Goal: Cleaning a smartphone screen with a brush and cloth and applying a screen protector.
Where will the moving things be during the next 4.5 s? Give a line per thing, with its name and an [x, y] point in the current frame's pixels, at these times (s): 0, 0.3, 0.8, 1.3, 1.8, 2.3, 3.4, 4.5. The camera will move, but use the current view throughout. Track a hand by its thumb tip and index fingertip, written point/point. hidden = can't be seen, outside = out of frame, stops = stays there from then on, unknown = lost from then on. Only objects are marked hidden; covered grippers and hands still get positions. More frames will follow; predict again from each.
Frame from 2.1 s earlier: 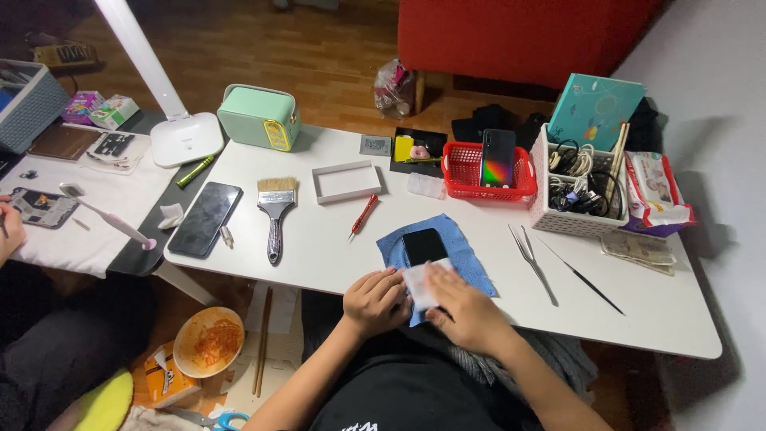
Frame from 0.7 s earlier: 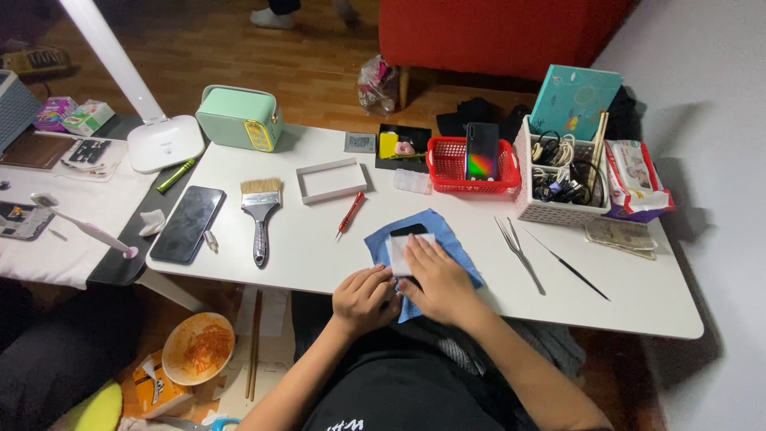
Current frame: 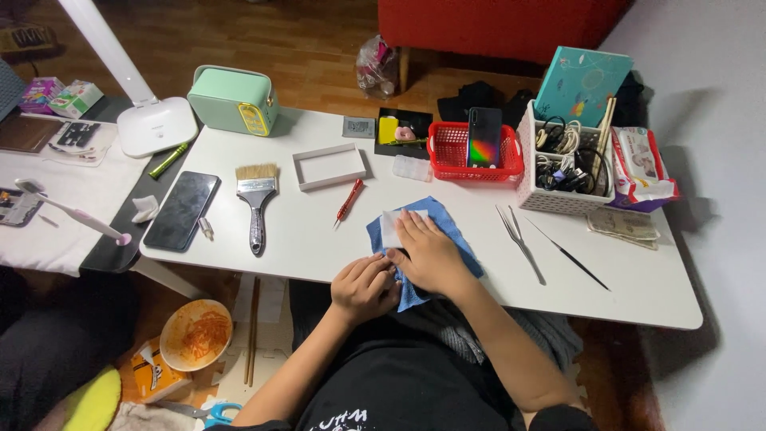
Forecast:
white folded wipe: [401, 229] [408, 263] [436, 291] [280, 165] [233, 159] stops
wide paintbrush with dark handle: [256, 199] [256, 199] [256, 199] [271, 214] [285, 228] [374, 253] [416, 242] [436, 274]
left hand: [398, 280]/[391, 274] [395, 279]/[386, 278] [391, 303]/[399, 275] [272, 164]/[246, 149] [341, 297]/[313, 261] [392, 319]/[408, 302] [385, 267]/[374, 238] [385, 269]/[372, 237]
right hand: [386, 253]/[397, 221] [396, 300]/[402, 260] [451, 278]/[453, 308] [481, 275]/[463, 248] [481, 294]/[465, 277] [385, 290]/[374, 250] [394, 227]/[401, 240] [425, 253]/[424, 267]

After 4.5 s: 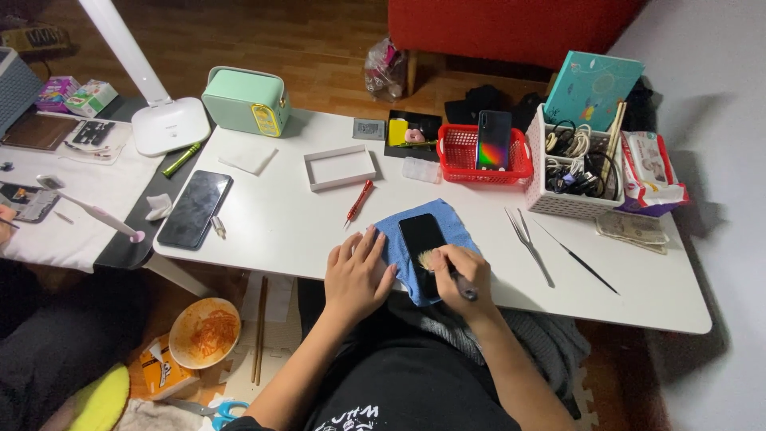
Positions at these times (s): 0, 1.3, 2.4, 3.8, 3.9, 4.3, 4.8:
wide paintbrush with dark handle: [448, 273] [491, 263] [436, 236] [415, 196] [412, 196] [413, 178] [449, 244]
right hand: [436, 252]/[435, 265] [477, 236]/[467, 250] [428, 207]/[428, 235] [408, 181]/[414, 196] [406, 181]/[412, 195] [406, 160]/[412, 181] [430, 228]/[431, 251]

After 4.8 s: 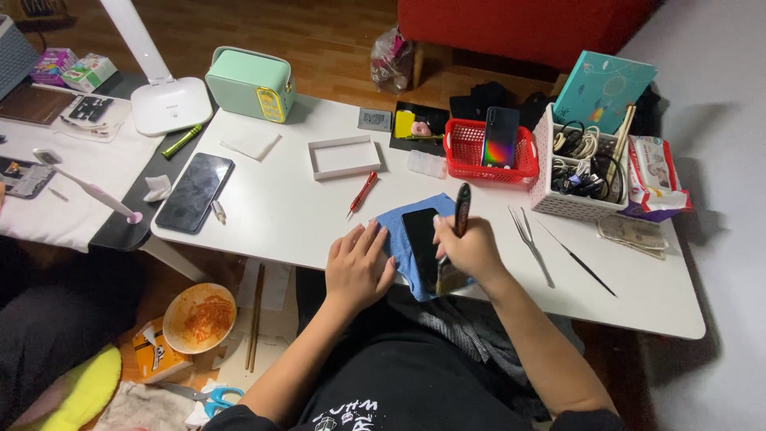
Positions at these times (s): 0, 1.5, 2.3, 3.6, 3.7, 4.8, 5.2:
white folded wipe: [251, 142] [251, 142] [233, 143] [325, 273] [327, 278] [425, 249] [423, 251]
wide paintbrush with dark handle: [454, 239] [465, 245] [491, 306] [263, 220] [269, 217] stops
left hand: [395, 260]/[386, 230] [395, 262]/[386, 232] [295, 161]/[270, 129] [314, 288]/[336, 277] [321, 268]/[322, 260] [401, 253]/[405, 224] [397, 254]/[401, 218]
right hand: [434, 222]/[434, 246] [444, 225]/[436, 244] [493, 285]/[467, 301] [291, 217]/[252, 189] [287, 235]/[278, 206] [414, 286]/[427, 248] [404, 288]/[421, 252]

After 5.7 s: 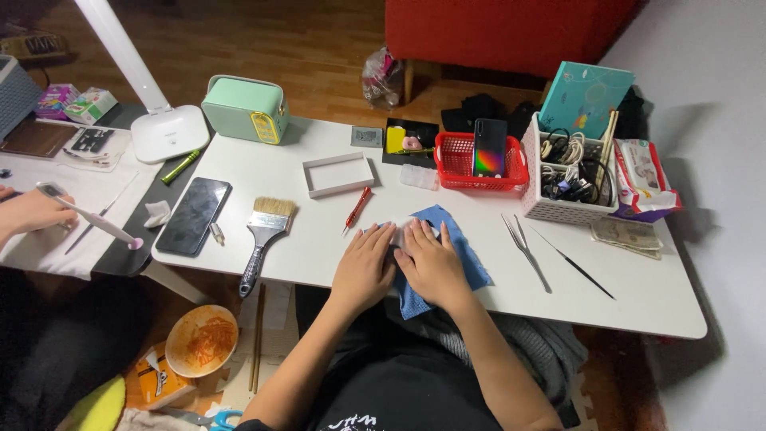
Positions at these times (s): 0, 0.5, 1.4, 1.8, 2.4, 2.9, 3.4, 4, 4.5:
white folded wipe: [407, 235] [410, 234] [404, 242] [418, 265] [425, 289] [417, 231] [429, 288] [424, 251] [433, 274]
right hand: [394, 252]/[406, 229] [388, 284]/[414, 234] [390, 309]/[405, 239] [402, 325]/[418, 263] [411, 360]/[428, 290] [391, 242]/[396, 225] [423, 322]/[433, 284] [417, 271]/[434, 251] [402, 324]/[425, 275]

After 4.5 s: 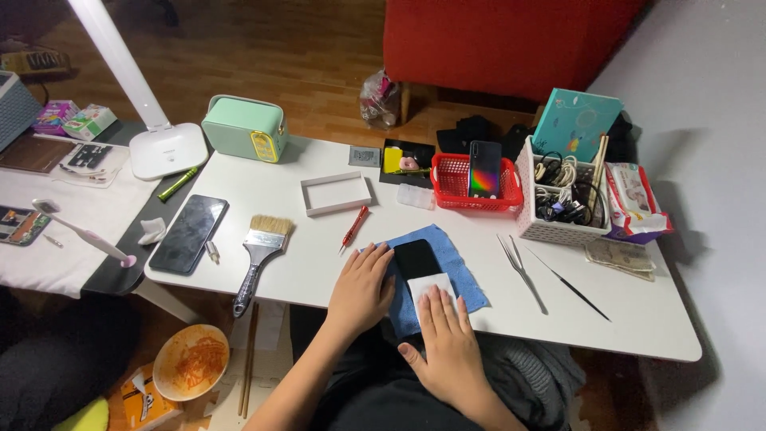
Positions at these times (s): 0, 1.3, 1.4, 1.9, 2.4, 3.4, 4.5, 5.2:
white folded wipe: [430, 295] [419, 299] [419, 297] [413, 281] [409, 258] [412, 275] [410, 278] [419, 264]
right hand: [398, 346]/[422, 296] [409, 326]/[420, 284] [399, 336]/[413, 285] [376, 326]/[407, 275] [385, 292]/[402, 250] [388, 309]/[401, 268] [390, 308]/[400, 266] [396, 286]/[412, 249]

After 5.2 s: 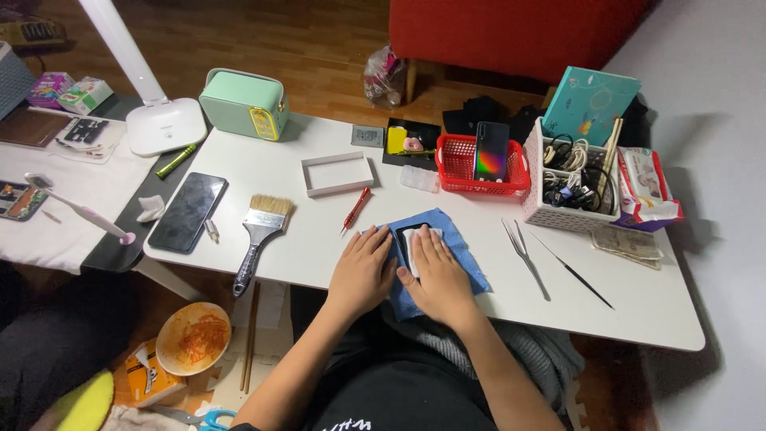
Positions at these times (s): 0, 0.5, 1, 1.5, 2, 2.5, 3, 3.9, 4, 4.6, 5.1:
white folded wipe: [421, 248] [419, 291] [431, 294] [414, 278] [414, 268] [416, 268] [423, 262] [413, 271] [407, 251] [423, 285] [425, 268]
right hand: [398, 270]/[415, 233] [393, 326]/[411, 276] [402, 329]/[423, 279] [382, 313]/[405, 268] [388, 298]/[406, 257] [393, 296]/[408, 257] [397, 284]/[416, 249] [391, 301]/[402, 258] [387, 277]/[400, 238] [406, 314]/[414, 272] [408, 291]/[421, 255]

